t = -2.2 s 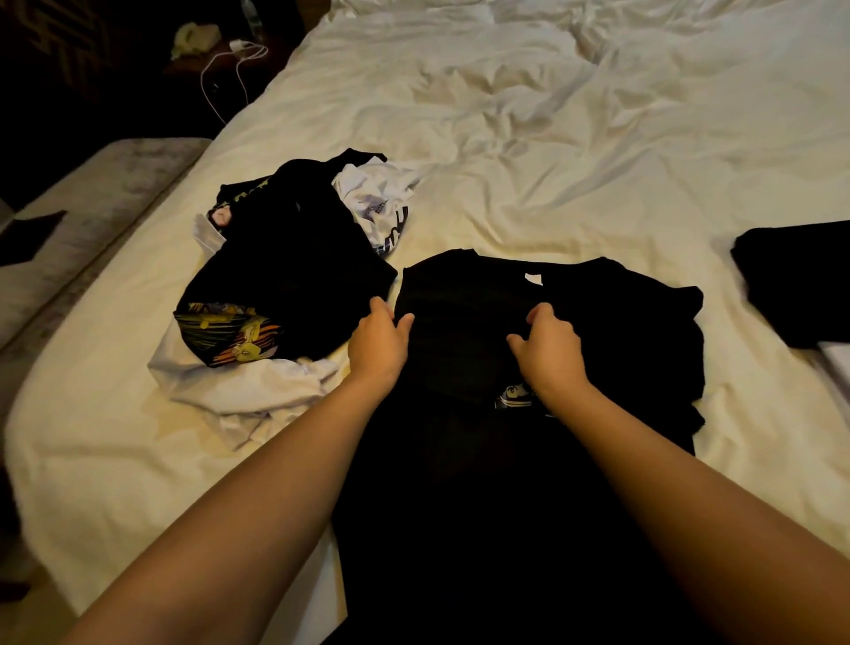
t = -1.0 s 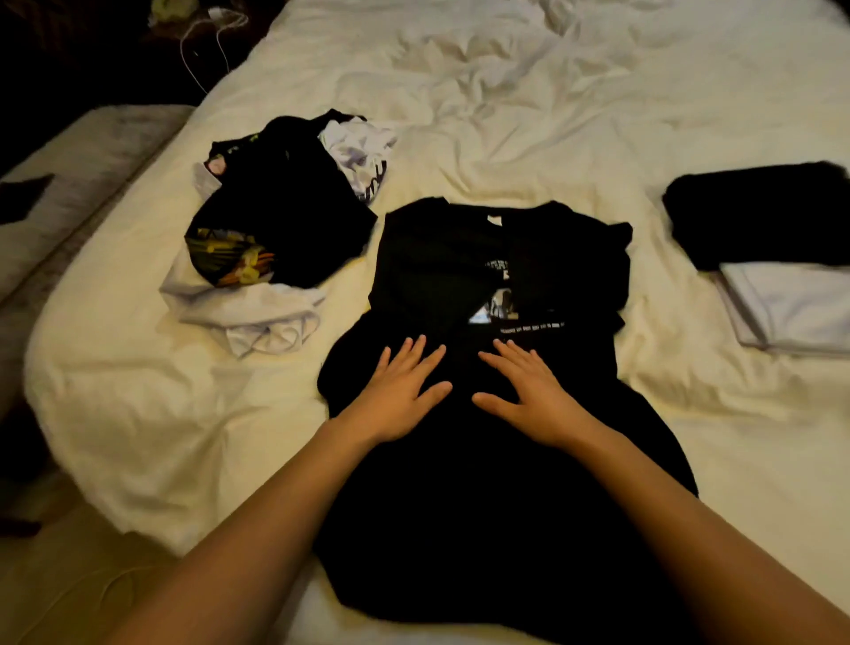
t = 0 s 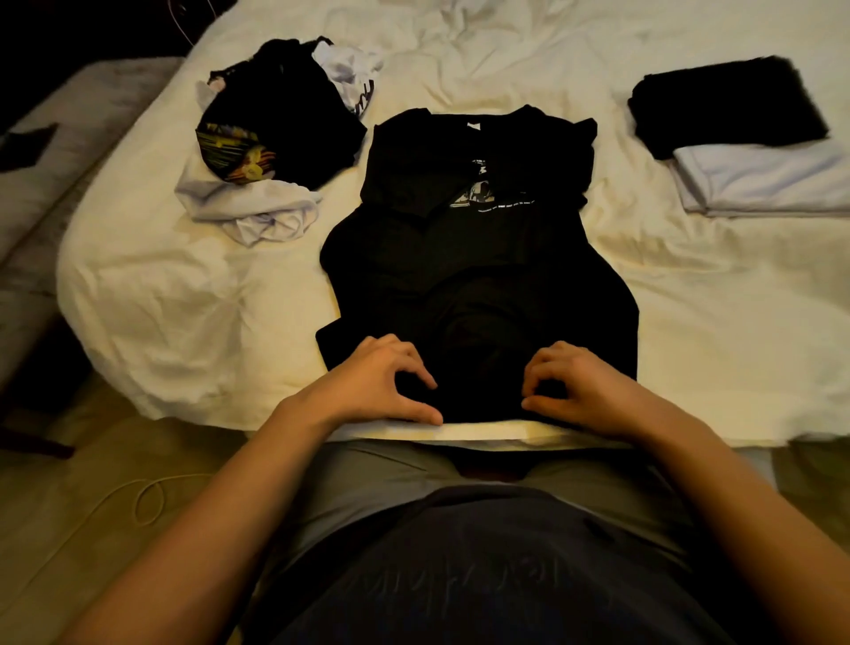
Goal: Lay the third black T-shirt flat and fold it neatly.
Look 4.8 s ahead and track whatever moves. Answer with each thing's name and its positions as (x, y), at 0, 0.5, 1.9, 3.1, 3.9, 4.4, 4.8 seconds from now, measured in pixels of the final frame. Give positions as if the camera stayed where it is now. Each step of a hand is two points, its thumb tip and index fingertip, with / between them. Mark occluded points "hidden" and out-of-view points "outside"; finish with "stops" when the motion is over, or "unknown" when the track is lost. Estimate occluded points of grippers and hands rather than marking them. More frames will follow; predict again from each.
black T-shirt with small white print: (478, 270) (475, 246) (479, 222) (479, 198) (476, 196) (476, 189) (470, 184)
left hand: (442, 418)/(439, 385) (419, 325)/(417, 330) (405, 248)/(395, 234) (382, 142)/(384, 146) (385, 113)/(388, 112) (473, 120)/(468, 124) (537, 131)/(546, 133)
right hand: (520, 405)/(519, 400) (527, 314)/(527, 321) (548, 249)/(563, 241) (593, 142)/(575, 149) (561, 113)/(551, 112) (546, 134)/(571, 112) (566, 143)/(598, 124)

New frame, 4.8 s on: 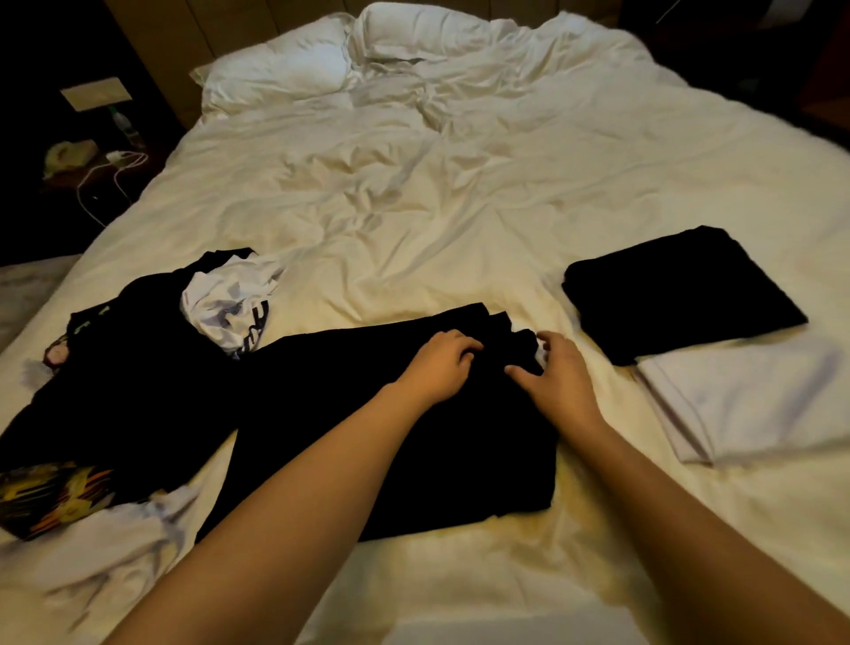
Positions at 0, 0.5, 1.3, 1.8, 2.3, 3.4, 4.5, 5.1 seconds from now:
black T-shirt with small white print: (398, 428) (422, 419) (444, 427) (446, 423) (409, 423) (394, 440) (391, 428) (389, 440)
left hand: (468, 351)/(480, 346) (499, 328)/(497, 301) (521, 310)/(510, 312) (535, 308)/(514, 297) (478, 420)/(462, 383) (249, 544)/(234, 540) (238, 538)/(235, 526) (294, 569)/(294, 539)
right hand: (506, 367)/(538, 332) (537, 437)/(543, 441) (553, 471)/(551, 476) (569, 470)/(583, 465) (533, 465)/(541, 449) (278, 384)/(289, 350) (320, 409)/(326, 381) (474, 551)/(500, 493)

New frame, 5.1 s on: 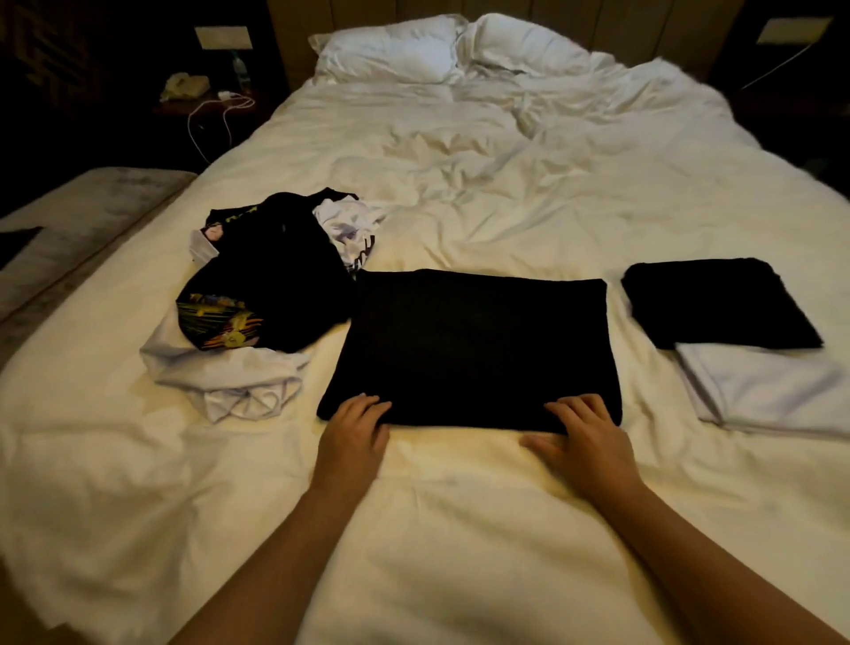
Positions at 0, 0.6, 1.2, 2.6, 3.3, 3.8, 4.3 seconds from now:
black T-shirt with small white print: (475, 348) (479, 349) (493, 421) (491, 376) (491, 382) (489, 382) (484, 378)
left hand: (382, 426)/(384, 406) (377, 423)/(382, 408) (363, 443)/(363, 442) (472, 348)/(475, 334) (423, 372)/(401, 338) (420, 376)/(400, 338) (562, 384)/(570, 373)
right hand: (529, 436)/(550, 410) (570, 439)/(566, 407) (599, 456)/(606, 457) (479, 359)/(481, 342) (516, 378)/(536, 343) (569, 376)/(587, 347) (600, 388)/(619, 399)

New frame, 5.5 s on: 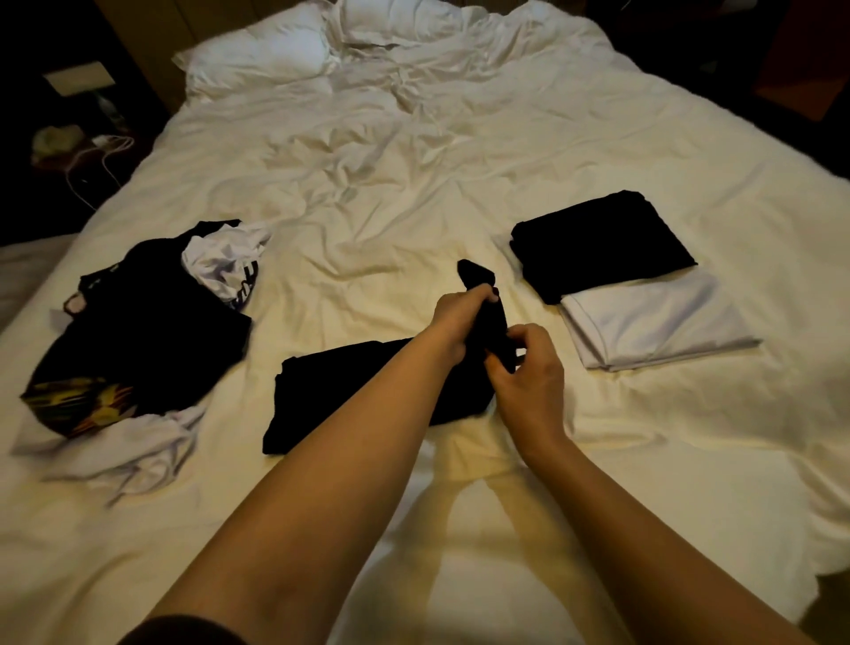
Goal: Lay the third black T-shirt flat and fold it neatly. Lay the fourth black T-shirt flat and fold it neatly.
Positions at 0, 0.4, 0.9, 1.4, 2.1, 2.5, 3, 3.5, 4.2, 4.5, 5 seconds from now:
black T-shirt with small white print: (398, 370) (376, 378) (369, 390) (372, 392) (415, 345) (537, 299) (584, 253) (584, 258) (590, 245) stops
left hand: (495, 298)/(492, 309) (351, 337)/(356, 337) (296, 369)/(294, 378) (298, 378)/(271, 393) (358, 336)/(355, 338) (493, 277)/(492, 282) (556, 236)/(549, 236) (571, 222)/(556, 197) (530, 242)/(499, 215) (435, 261)/(408, 228) (205, 315)/(172, 284)
right hand: (491, 351)/(503, 343) (355, 389)/(362, 376) (270, 430)/(308, 424) (380, 368)/(408, 347) (454, 325)/(453, 337) (608, 253)/(607, 252) (656, 195)/(650, 199) (639, 204)/(646, 193) (551, 229)/(562, 202) (458, 251)/(472, 215) (239, 310)/(249, 262)

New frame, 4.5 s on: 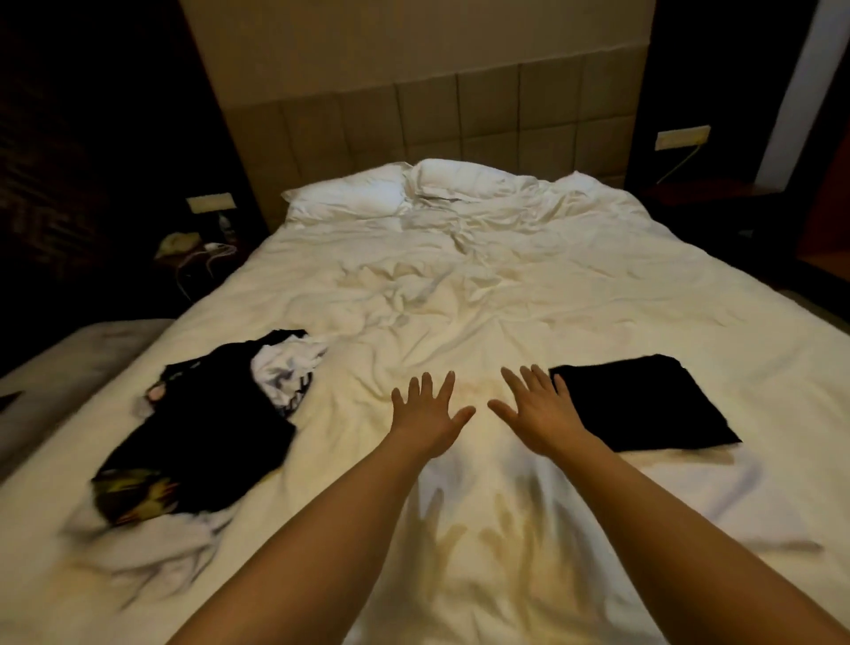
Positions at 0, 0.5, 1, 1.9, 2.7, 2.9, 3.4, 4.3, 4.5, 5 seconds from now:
black T-shirt with colorful cartoon print: (199, 442) (199, 442) (237, 428) (270, 425) (402, 486) (389, 502) (391, 511) (356, 458) (354, 442) (386, 450)
left hand: (470, 405)/(448, 369) (259, 432)/(239, 398) (137, 456)/(119, 437) (168, 378)/(159, 411) (341, 421)/(331, 438) (316, 465)/(306, 478) (388, 444)/(391, 416) (338, 334)/(346, 337) (301, 313)/(311, 317) (329, 332)/(336, 339)
right hand: (491, 398)/(507, 364) (288, 432)/(306, 387) (187, 455)/(206, 412) (248, 369)/(247, 380) (440, 420)/(451, 412) (451, 476)/(480, 471) (458, 434)/(449, 441) (368, 467)/(371, 431) (380, 430)/(370, 426) (322, 365)/(335, 360)

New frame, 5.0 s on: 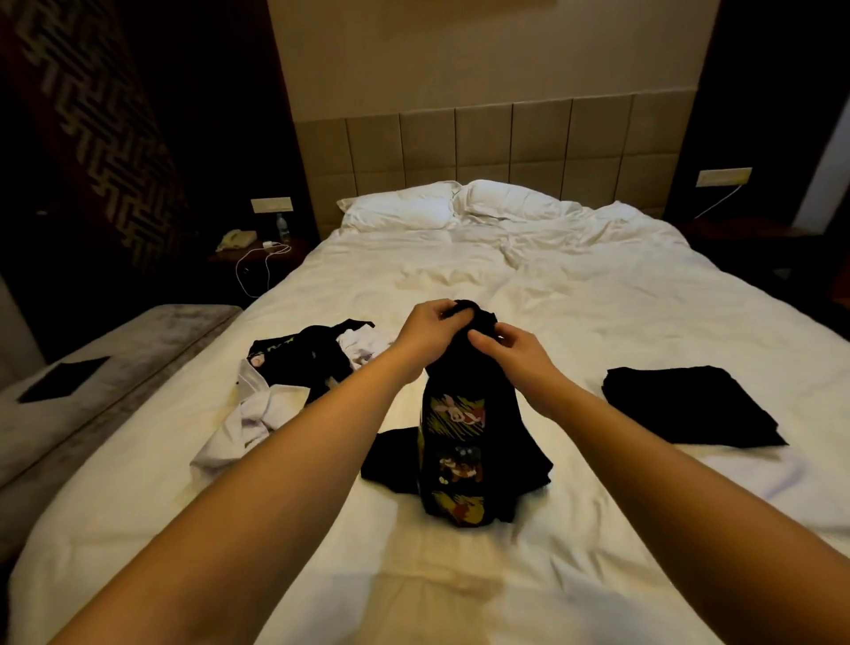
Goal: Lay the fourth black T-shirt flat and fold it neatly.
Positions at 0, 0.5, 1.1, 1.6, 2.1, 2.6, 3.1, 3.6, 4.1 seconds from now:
black T-shirt with colorful cartoon print: (465, 428) (487, 448) (492, 477) (487, 509) (494, 510) (484, 458) (484, 453) (487, 447) (491, 452)
left hand: (471, 308)/(474, 315) (443, 431)/(446, 440) (483, 426)/(478, 409) (477, 495)/(473, 461) (464, 452)/(464, 442) (459, 370)/(447, 375) (441, 367)/(405, 375) (421, 344)/(406, 361) (423, 346)/(384, 362)
right hand: (469, 332)/(469, 332) (525, 354)/(510, 356) (476, 407)/(476, 426) (493, 495)/(508, 485) (484, 440)/(481, 443) (490, 349)/(520, 394) (512, 362)/(552, 362) (533, 357)/(529, 363) (517, 361)/(541, 375)

